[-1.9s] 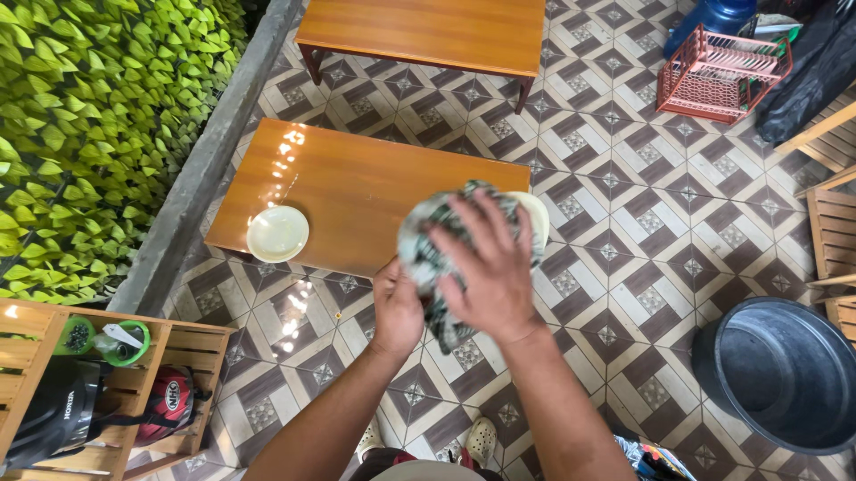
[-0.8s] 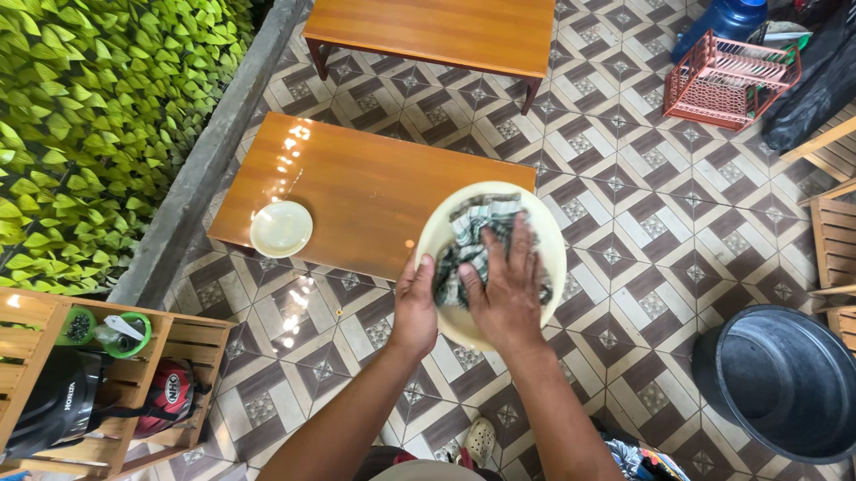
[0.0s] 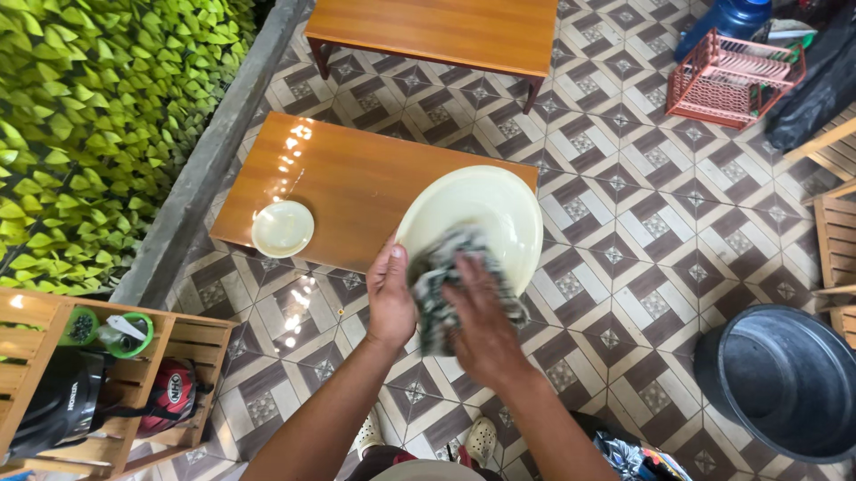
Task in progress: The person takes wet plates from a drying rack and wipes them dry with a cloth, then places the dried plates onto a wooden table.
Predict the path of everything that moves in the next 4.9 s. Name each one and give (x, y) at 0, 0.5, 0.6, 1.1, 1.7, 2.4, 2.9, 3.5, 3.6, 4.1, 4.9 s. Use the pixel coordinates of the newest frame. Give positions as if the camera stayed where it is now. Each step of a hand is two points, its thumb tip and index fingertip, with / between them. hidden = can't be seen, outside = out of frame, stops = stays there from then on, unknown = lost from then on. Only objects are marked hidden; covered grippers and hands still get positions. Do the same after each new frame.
green checkered cloth: (455, 281) (531, 221) (507, 253) (480, 235) (485, 256) (504, 255) (546, 242) (552, 248) (542, 252) (559, 253) (548, 258)
cream plate: (471, 247) (481, 250) (478, 247) (482, 302) (481, 277) (480, 276) (485, 259) (486, 264) (482, 265) (493, 267) (484, 262)
left hand: (396, 246)/(413, 226) (421, 250)/(434, 219) (422, 245)/(433, 217) (462, 273)/(471, 247) (454, 275)/(460, 251) (460, 273)/(467, 235) (443, 263)/(442, 240) (439, 254)/(442, 240) (437, 251)/(438, 239) (453, 258)/(460, 238) (436, 255)/(444, 237)
right hand: (461, 313)/(456, 277) (525, 244)/(542, 204) (498, 278)/(513, 243) (486, 255)/(490, 210) (501, 273)/(509, 247) (514, 261)/(531, 241) (547, 227)/(568, 216) (562, 235)/(585, 227) (549, 239)/(569, 235) (566, 236)/(591, 228) (553, 250)/(572, 236)

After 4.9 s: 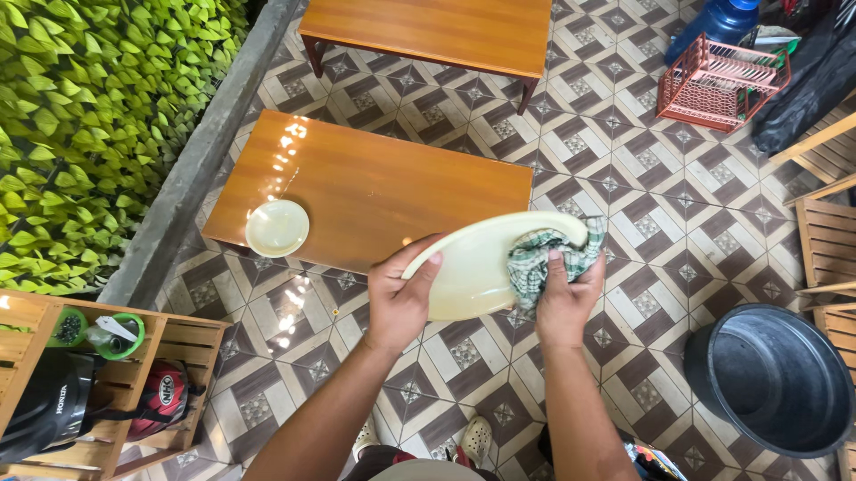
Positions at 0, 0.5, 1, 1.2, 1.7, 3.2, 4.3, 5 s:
green checkered cloth: (548, 259) (512, 264) (517, 264) (485, 267) (484, 272) (444, 291) (456, 295) (440, 297)
cream plate: (486, 263) (473, 288) (460, 275) (433, 274) (437, 246) (417, 235) (440, 234) (431, 246)
cream plate: (277, 228) (277, 228) (277, 228) (277, 228) (277, 228) (277, 228) (271, 185) (282, 217)
left hand: (439, 255)/(446, 238) (462, 269)/(471, 247) (419, 272)/(418, 261) (388, 249)/(398, 242) (376, 260)/(372, 238) (389, 245)/(391, 244) (301, 224)/(292, 197) (415, 266)/(417, 233)
right hand: (554, 251)/(572, 238) (519, 257)/(541, 247) (523, 253)/(537, 247) (490, 257)/(506, 248) (490, 262)/(500, 252) (419, 280)/(420, 270) (437, 277)/(445, 272) (425, 275)/(444, 260)

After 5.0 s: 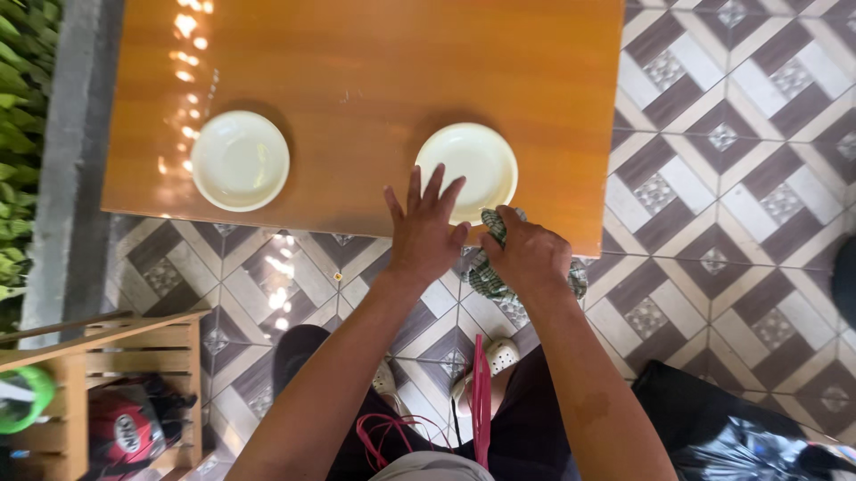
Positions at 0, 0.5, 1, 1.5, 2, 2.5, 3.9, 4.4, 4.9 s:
green checkered cloth: (508, 265) (513, 301) (505, 314) (491, 353) outside outside outside outside outside
left hand: (464, 227)/(458, 178) (484, 263)/(498, 215) (475, 279)/(490, 239) (447, 332)/(439, 287) outside/(233, 467) outside outside outside outside
right hand: (482, 238)/(503, 209) (495, 261)/(515, 215) (486, 276)/(500, 227) (454, 299)/(438, 252) outside/(238, 441) outside outside outside outside

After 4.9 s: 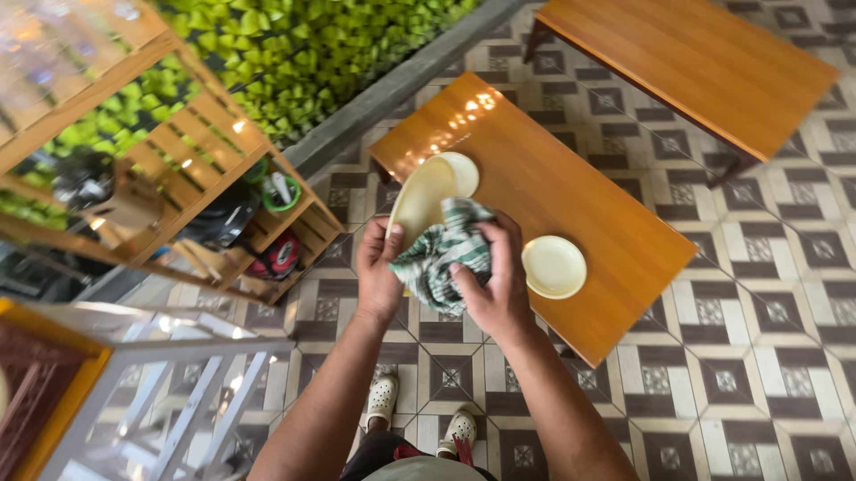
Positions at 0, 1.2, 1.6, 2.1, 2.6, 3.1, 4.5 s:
green checkered cloth: (444, 258) (543, 293) (623, 298) (585, 286) (574, 292) (619, 329) (471, 243)
cream plate: (424, 214) (565, 261) (572, 312) (547, 301) (564, 314) (593, 354) (470, 213)
left hand: (397, 224)/(405, 229) (502, 247)/(523, 265) (531, 274)/(553, 291) (511, 268)/(529, 286) (522, 272)/(545, 281) (570, 304)/(587, 316) (417, 214)/(438, 222)
right hand: (458, 264)/(477, 224) (522, 317)/(538, 290) (618, 304)/(636, 272) (575, 304)/(593, 263) (540, 323)/(562, 288) (592, 347)/(620, 316) (455, 267)/(476, 230)

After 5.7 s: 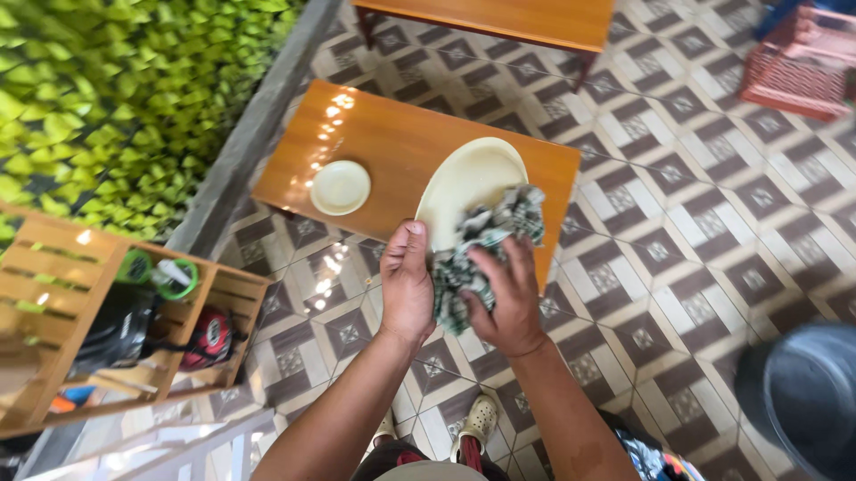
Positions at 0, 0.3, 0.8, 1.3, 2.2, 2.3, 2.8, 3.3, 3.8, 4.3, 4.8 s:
green checkered cloth: (481, 251) (398, 215) (363, 256) (472, 207) (511, 259) (515, 259) (487, 243) (491, 209) (477, 193) (515, 219) (584, 206)
cream plate: (471, 207) (386, 255) (330, 192) (432, 243) (471, 290) (467, 287) (426, 244) (401, 195) (414, 196) (468, 218) (481, 208)
left hand: (416, 224)/(437, 233) (345, 244)/(366, 256) (267, 217)/(299, 217) (380, 239)/(398, 267) (449, 280)/(450, 294) (443, 278)/(445, 292) (385, 218)/(393, 214) (335, 170)/(336, 193) (374, 163)/(375, 182) (458, 193)/(452, 186) (445, 172)/(439, 193)
right hand: (471, 279)/(479, 243) (391, 244)/(388, 204) (353, 283)/(364, 245) (448, 217)/(466, 184) (504, 244)/(501, 215) (509, 256)/(503, 230) (495, 231)/(488, 212) (496, 179)/(489, 169) (466, 178)/(467, 169) (532, 207)/(527, 194) (587, 198)/(590, 187)

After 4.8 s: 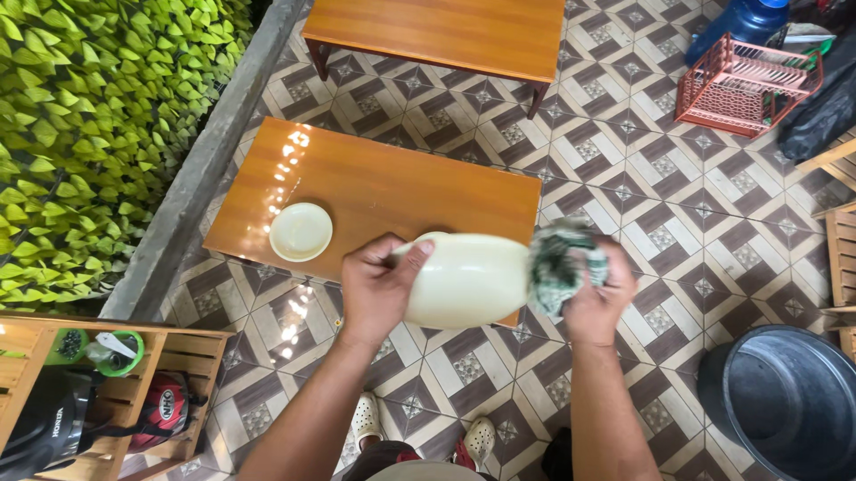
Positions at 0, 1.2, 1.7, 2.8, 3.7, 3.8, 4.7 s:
green checkered cloth: (563, 265) (477, 276) (506, 262) (520, 278) (522, 237) (483, 244) (463, 277)
cream plate: (465, 279) (448, 209) (460, 255) (467, 275) (449, 256) (458, 267) (438, 244)
left hand: (427, 245)/(421, 265) (353, 218)/(384, 207) (430, 263)/(436, 234) (429, 265)/(432, 248) (388, 229)/(400, 218) (413, 245)/(427, 233) (362, 221)/(384, 220)
right hand: (564, 256)/(567, 247) (453, 313)/(458, 279) (505, 257)/(523, 243) (530, 259)/(537, 252) (540, 253)/(567, 222) (480, 261)/(516, 221) (456, 310)/(444, 277)

